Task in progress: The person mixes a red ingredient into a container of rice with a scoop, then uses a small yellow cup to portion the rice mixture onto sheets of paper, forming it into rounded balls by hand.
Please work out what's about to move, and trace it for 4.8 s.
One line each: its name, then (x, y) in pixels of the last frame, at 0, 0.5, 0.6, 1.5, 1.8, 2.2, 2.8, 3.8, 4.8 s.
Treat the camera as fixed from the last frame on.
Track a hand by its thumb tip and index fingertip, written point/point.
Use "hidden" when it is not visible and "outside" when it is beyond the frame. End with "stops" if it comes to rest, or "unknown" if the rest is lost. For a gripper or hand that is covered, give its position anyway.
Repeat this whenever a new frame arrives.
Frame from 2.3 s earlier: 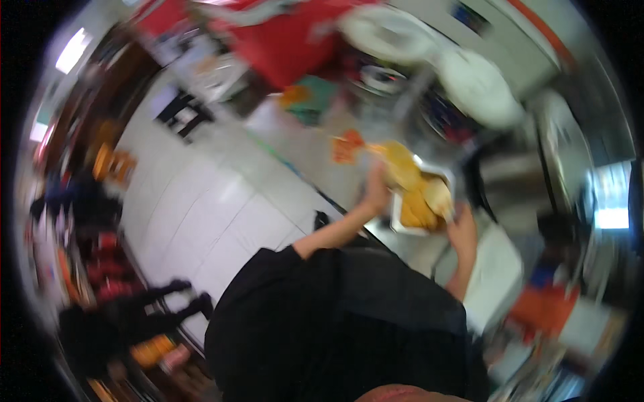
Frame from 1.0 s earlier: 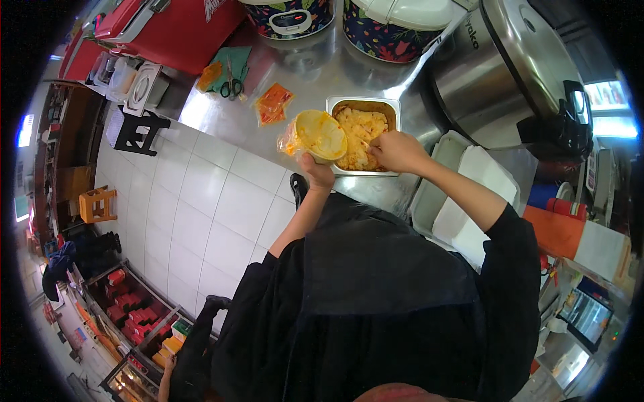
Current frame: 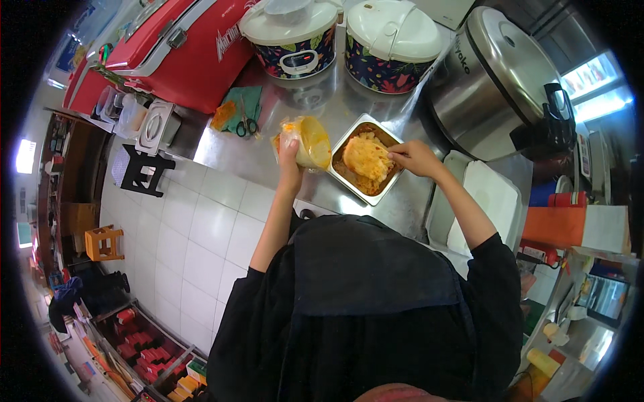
small yellow cup: (307, 143) (311, 152) (312, 151) (343, 156) (344, 159) (339, 162) (311, 155) (318, 154) (303, 160)
cream rice scoop with sauce stains: (370, 157) (367, 160) (366, 160) (369, 153) (357, 159) (373, 154) (381, 167) (351, 155) (354, 156)
left hand: (295, 140)/(295, 127) (303, 153)/(296, 139) (298, 156)/(294, 141) (343, 152)/(321, 137) (327, 150)/(336, 143) (313, 145)/(347, 143) (288, 141)/(320, 137) (297, 137)/(319, 133) (279, 143)/(313, 142)
right hand: (391, 155)/(391, 157) (376, 166)/(379, 167) (373, 167)/(376, 168) (386, 168)/(389, 168) (372, 196)/(372, 178) (396, 170)/(400, 181) (395, 173)/(404, 181) (365, 181)/(378, 179) (381, 172)/(375, 181)

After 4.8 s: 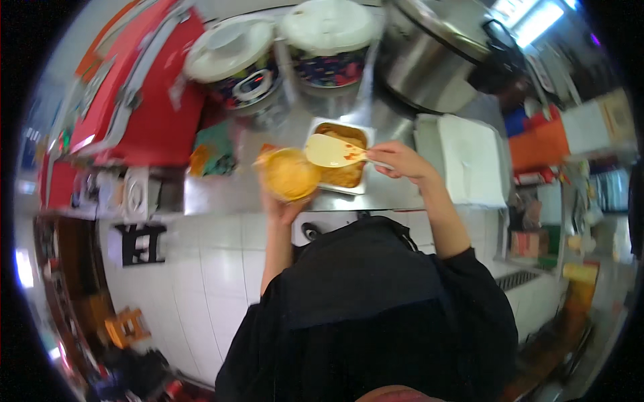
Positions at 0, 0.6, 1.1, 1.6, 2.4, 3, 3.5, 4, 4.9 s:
small yellow cup: (290, 174) (391, 160) (469, 154) (461, 166) (309, 158) (337, 156) stops
cream rice scoop with sauce stains: (335, 152) (332, 178) stops
white rice paddle: hidden (465, 155) (529, 189) (516, 152) (472, 99) stops
left hand: (262, 167)/(293, 154) (382, 150)/(405, 144) (484, 161)/(474, 137) (474, 176)/(467, 152) (322, 154)/(288, 152) (464, 207)/(466, 199) (470, 183)/(470, 179) (476, 198)/(479, 173) (474, 180)/(477, 170)
right hand: (364, 157)/(362, 167) (460, 175)/(473, 162) (523, 208)/(529, 200) (512, 168)/(515, 160) (486, 168)/(484, 168) (484, 209)/(483, 202) (490, 185)/(487, 185) (467, 139)/(468, 132) (476, 151)/(479, 148)

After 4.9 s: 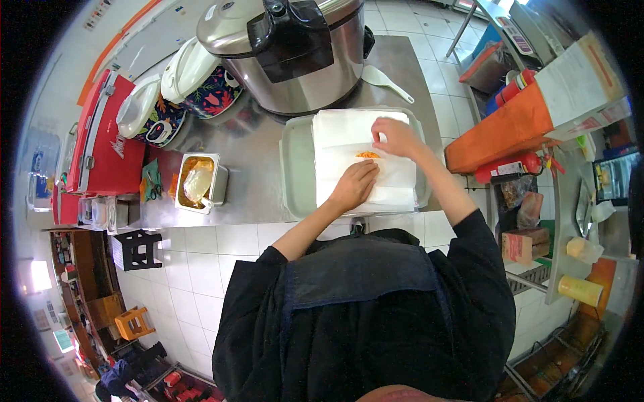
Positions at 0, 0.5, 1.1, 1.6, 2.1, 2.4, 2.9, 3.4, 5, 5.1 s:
white paper rice wrapper: (365, 157) (368, 167) (368, 163) (368, 166) (366, 169) (363, 170) (369, 160) (355, 155) (164, 208) (162, 209)
left hand: (373, 183)/(377, 170) (363, 174)/(370, 165) (348, 167)/(344, 151) (349, 165)/(348, 162) (351, 180)/(354, 173) (352, 170)/(344, 168) (361, 172)/(361, 160) (351, 150)/(347, 148) (159, 205)/(153, 207) (158, 204)/(150, 206)
right hand: (377, 146)/(382, 140) (378, 181)/(377, 173) (388, 165)/(391, 158) (385, 166)/(388, 157) (386, 178)/(386, 171) (378, 168)/(386, 169) (375, 169)/(380, 155) (365, 157)/(365, 148) (214, 188)/(194, 181) (214, 187)/(194, 180)

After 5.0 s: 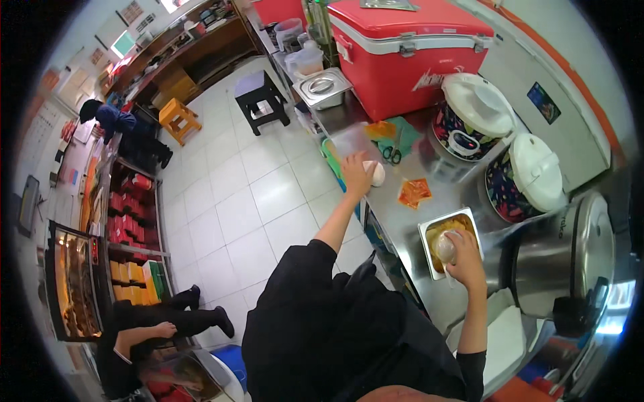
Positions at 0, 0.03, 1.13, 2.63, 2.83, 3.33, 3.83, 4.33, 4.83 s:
small yellow cup: (448, 246) (448, 245) (453, 205) (445, 202) (429, 194) (437, 204) (438, 207) (439, 212) (422, 192)
cream rice scoop with sauce stains: hidden hidden (441, 247) (445, 252) (452, 253) (453, 254) (436, 253) (436, 253) (450, 255)
left hand: (375, 165)/(368, 156) (378, 165)/(370, 154) (449, 215)/(444, 184) (437, 201)/(432, 178) (411, 176)/(433, 178) (424, 192)/(434, 182) (425, 196)/(434, 188) (428, 203)/(433, 187) (402, 175)/(424, 176)
right hand: (451, 263)/(450, 236) (451, 262)/(449, 235) (458, 262)/(458, 265) (457, 261)/(453, 267) (463, 264)/(462, 266) (464, 273)/(466, 272) (442, 258)/(440, 265) (440, 263)/(436, 268) (460, 273)/(455, 272)

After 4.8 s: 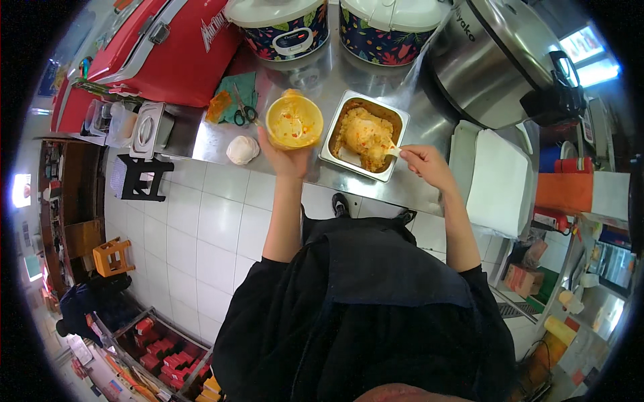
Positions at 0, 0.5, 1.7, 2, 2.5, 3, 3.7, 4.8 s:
small yellow cup: (294, 122) (357, 124) (329, 128) (322, 133) (319, 128) (314, 126) (338, 128) (304, 143)
cream rice scoop with sauce stains: (378, 144) (372, 131) (368, 154) (367, 147) (360, 150) (389, 135) (384, 115) (379, 140)
left hand: (259, 129)/(282, 106) (340, 113)/(349, 105) (294, 121)/(313, 105) (285, 128)/(308, 110) (288, 123)/(306, 105) (291, 119)/(300, 105) (308, 119)/(333, 107) (274, 141)/(295, 122)
right hand: (402, 154)/(397, 155) (384, 168)/(386, 156) (382, 153)/(388, 157) (384, 156)/(394, 161) (373, 155)/(376, 161) (414, 149)/(409, 151) (418, 155)/(414, 150) (418, 154)/(412, 160)

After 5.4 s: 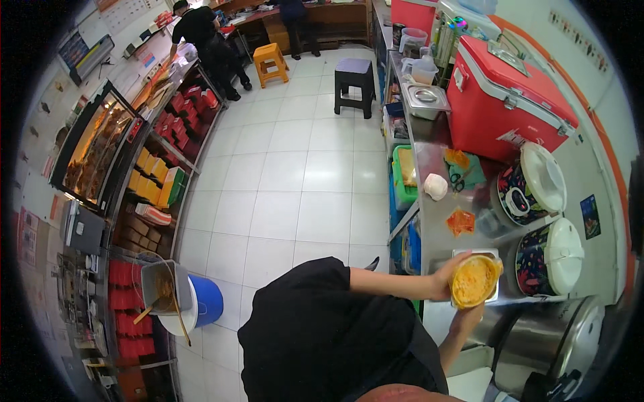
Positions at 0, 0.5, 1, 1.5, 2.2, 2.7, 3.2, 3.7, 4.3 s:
small yellow cup: (474, 280) (454, 395) outside (444, 395) (485, 326) (469, 276) stops
white paper rice wrapper: (469, 385) (469, 385) (469, 385) outside outside outside outside outside outside
left hand: (469, 252)/(486, 263) (469, 362)/(483, 350) (422, 395)/(433, 395) (405, 399)/(415, 399) (414, 396)/(417, 396) (425, 396)/(427, 396) outside outside (436, 399)/outside
right hand: (481, 294)/(478, 285) outside/(476, 383) outside (443, 398)/outside (510, 345)/(501, 326) (458, 395)/(465, 382) outside (466, 390)/(470, 390) outside/(455, 399)

